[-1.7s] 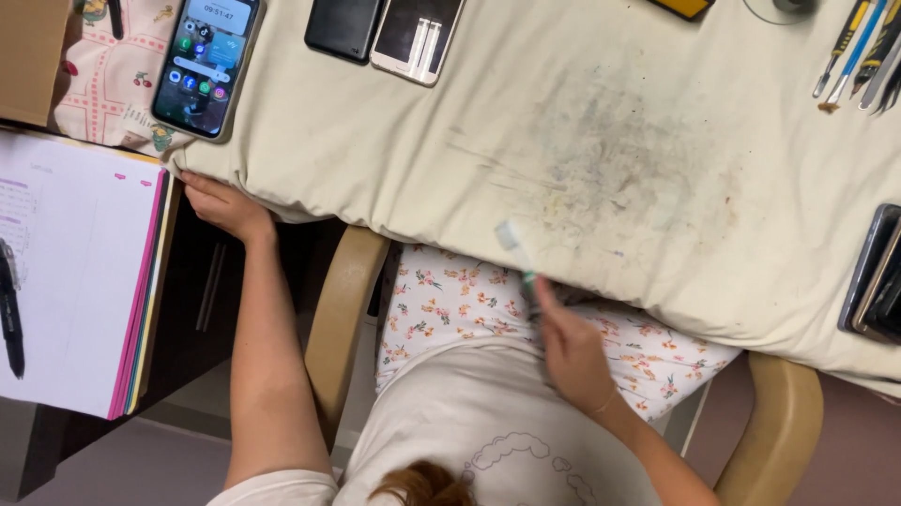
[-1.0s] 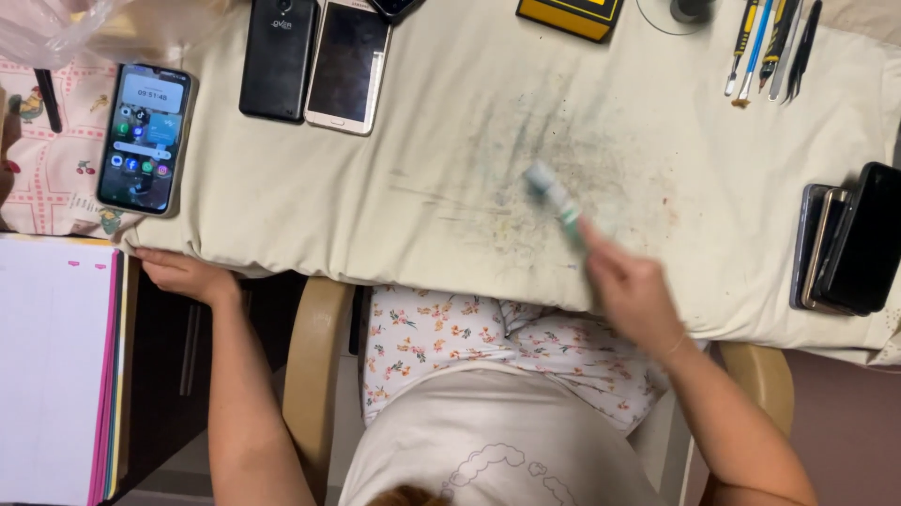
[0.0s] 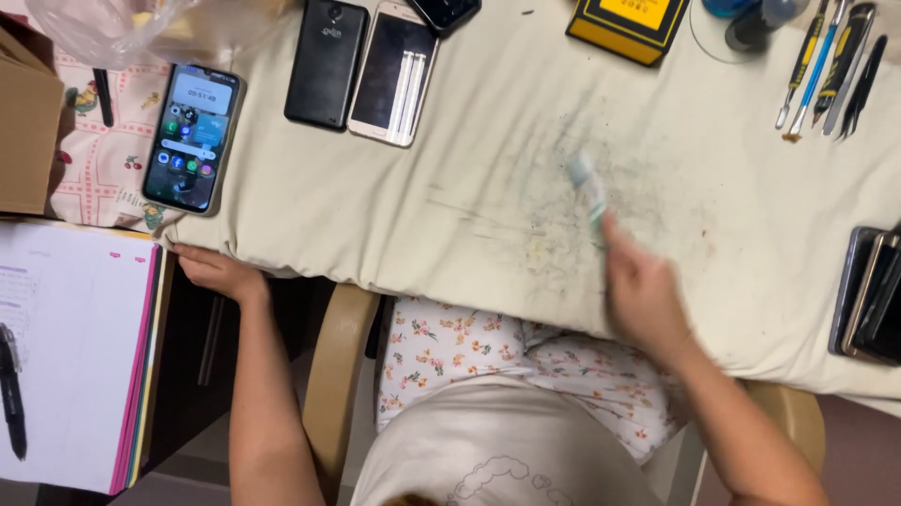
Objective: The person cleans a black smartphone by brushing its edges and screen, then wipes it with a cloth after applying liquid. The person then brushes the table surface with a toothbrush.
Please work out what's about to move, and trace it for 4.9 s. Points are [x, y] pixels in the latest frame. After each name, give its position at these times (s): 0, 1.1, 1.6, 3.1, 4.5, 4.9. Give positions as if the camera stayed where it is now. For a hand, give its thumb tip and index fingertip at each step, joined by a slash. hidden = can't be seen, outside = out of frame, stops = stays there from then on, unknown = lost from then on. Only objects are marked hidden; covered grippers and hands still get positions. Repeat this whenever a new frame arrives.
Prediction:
green and white toothbrush: [597, 214] [617, 215] [762, 146] [520, 214] [465, 325] [425, 396]
right hand: [605, 273]/[586, 239] [616, 262]/[619, 222] [745, 181]/[751, 142] [552, 241]/[535, 214] [498, 348]/[468, 330] [468, 369]/[434, 361]

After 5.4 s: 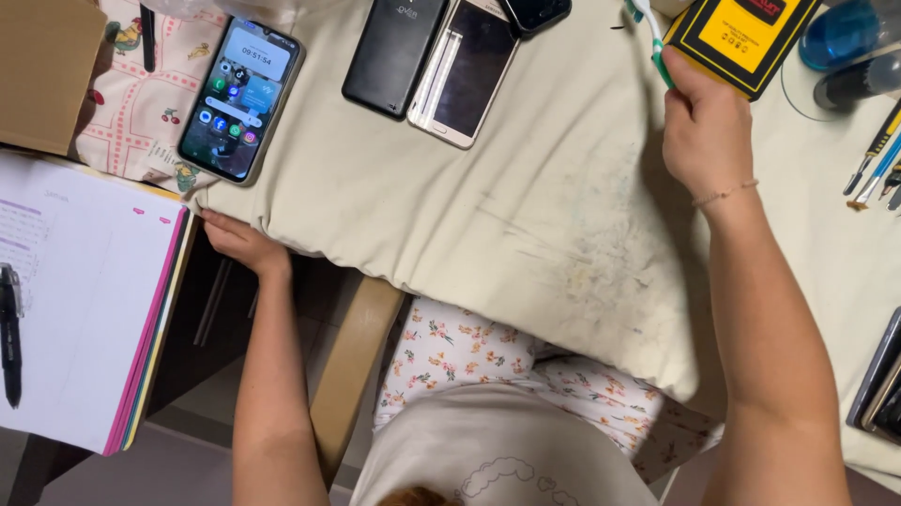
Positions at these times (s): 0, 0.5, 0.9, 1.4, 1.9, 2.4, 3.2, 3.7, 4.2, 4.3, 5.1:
green and white toothbrush: [657, 51] [680, 54] [660, 158] [677, 235] [589, 286] [780, 296] [630, 376] [730, 359] [695, 368] [649, 363] [668, 346]
left hand: [205, 215]/[232, 222] [206, 215]/[235, 220] [206, 221]/[230, 204] [206, 216]/[231, 210] [205, 217]/[233, 210] [203, 219]/[233, 218] [206, 218]/[229, 215] [266, 182]/[188, 183] [276, 168]/[176, 161] [277, 168]/[179, 160] [274, 165]/[160, 160]
right hand: [680, 98]/[662, 55] [700, 101]/[681, 58] [672, 217]/[662, 170] [677, 294]/[674, 248] [607, 333]/[587, 297] [751, 329]/[758, 292] [642, 417]/[641, 378] [704, 397]/[717, 362] [689, 413]/[698, 378] [666, 412]/[671, 374] [655, 392]/[666, 357]

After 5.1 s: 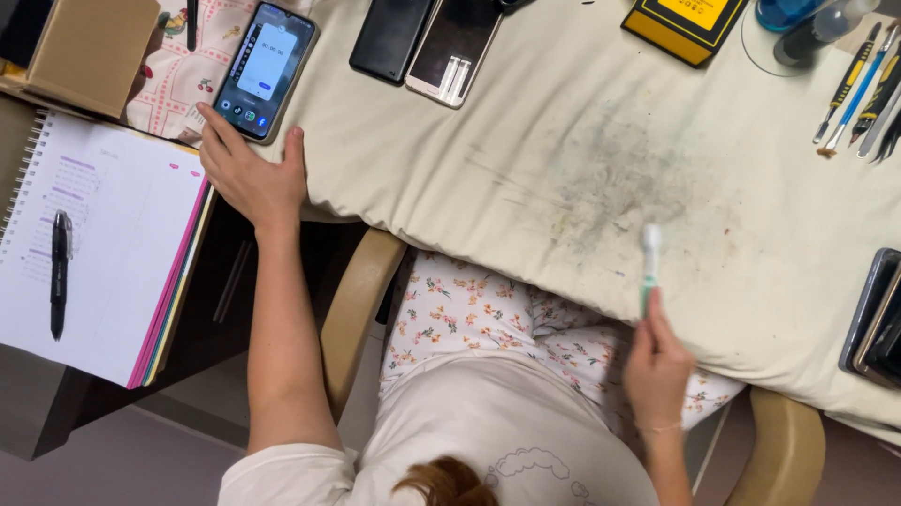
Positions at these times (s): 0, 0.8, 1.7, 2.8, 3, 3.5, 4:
green and white toothbrush: [650, 284] [650, 262] [659, 170] [674, 123] [540, 238] [767, 276] [863, 125]
left hand: [292, 122]/[199, 107] [288, 125]/[209, 81] [297, 148]/[218, 141] [284, 158]/[229, 170] [312, 137]/[256, 132] [697, 298]/[712, 225] [718, 401]/[666, 369]
right hand: [640, 328]/[649, 294] [656, 305]/[656, 271] [655, 220]/[649, 181] [681, 169]/[667, 139] [585, 263]/[553, 242] [782, 327]/[784, 285] [849, 170]/[878, 133]

